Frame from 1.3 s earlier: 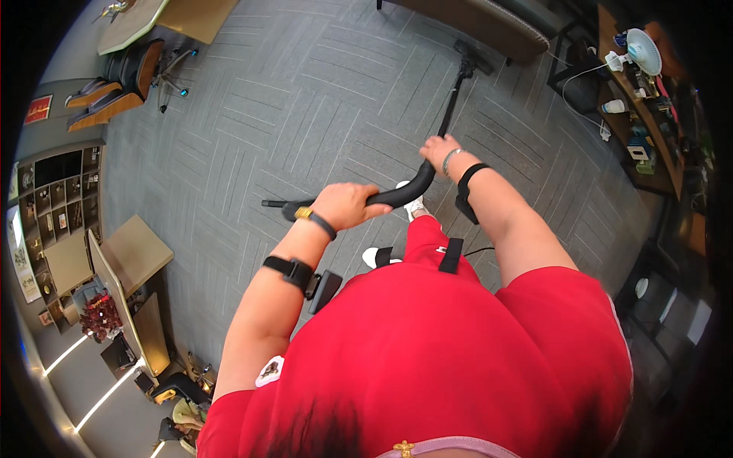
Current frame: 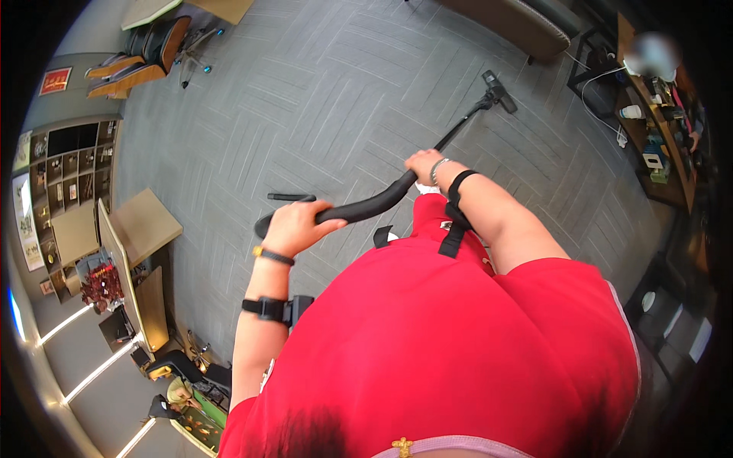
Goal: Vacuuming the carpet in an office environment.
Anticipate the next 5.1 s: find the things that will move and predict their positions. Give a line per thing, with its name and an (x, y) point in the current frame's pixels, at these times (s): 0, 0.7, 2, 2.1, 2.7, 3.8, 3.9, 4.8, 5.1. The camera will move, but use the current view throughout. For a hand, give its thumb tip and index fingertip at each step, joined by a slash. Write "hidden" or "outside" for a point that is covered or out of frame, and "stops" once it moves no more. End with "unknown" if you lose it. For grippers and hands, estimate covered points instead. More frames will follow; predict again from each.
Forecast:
black vacuum cleaner wand with hose: (439, 147) (446, 100) (240, 46) (239, 46) outside outside outside outside outside
left hand: (343, 224)/(327, 210) (346, 150)/(325, 144) (181, 126)/(178, 135) (183, 122)/(180, 132) (212, 17)/(208, 24) (173, 10)/(174, 15) (175, 8)/(175, 14) outside outside
right hand: (420, 179)/(413, 172) (417, 144)/(415, 130) (260, 79)/(257, 86) (260, 79)/(257, 86) (268, 11)/(262, 11) (235, 7)/(233, 9) (237, 4)/(235, 8) outside outside

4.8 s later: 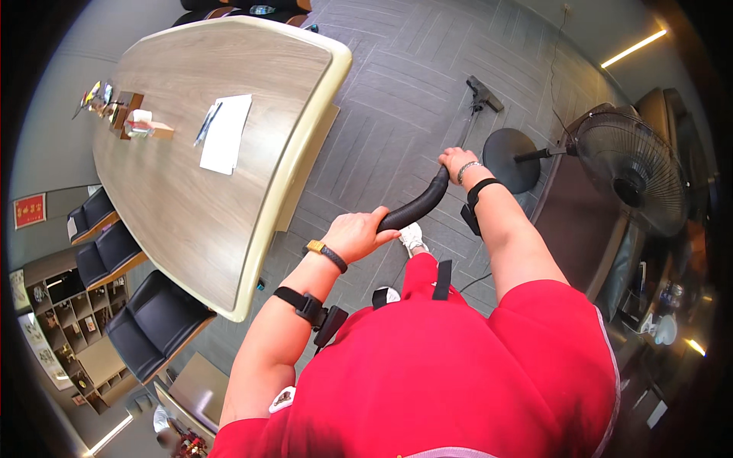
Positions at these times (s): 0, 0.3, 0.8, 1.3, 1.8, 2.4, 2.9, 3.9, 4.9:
black vacuum cleaner wand with hose: (457, 150) (443, 158) (342, 258) (332, 260) (387, 119) (406, 126) (352, 235) (419, 57) (394, 149)
left hand: (398, 235)/(383, 220) (385, 248)/(370, 232) (302, 378)/(287, 366) (301, 378)/(289, 367) (349, 214)/(333, 201) (370, 207)/(356, 199) (305, 357)/(294, 345) (385, 115)/(368, 118) (311, 247)/(301, 233)
right hand: (453, 176)/(444, 165) (434, 193)/(426, 176) (344, 283)/(332, 287) (344, 286)/(336, 288) (397, 155)/(382, 148) (408, 165)/(395, 160) (356, 275)/(350, 270) (422, 94)/(413, 96) (384, 205)/(377, 196)

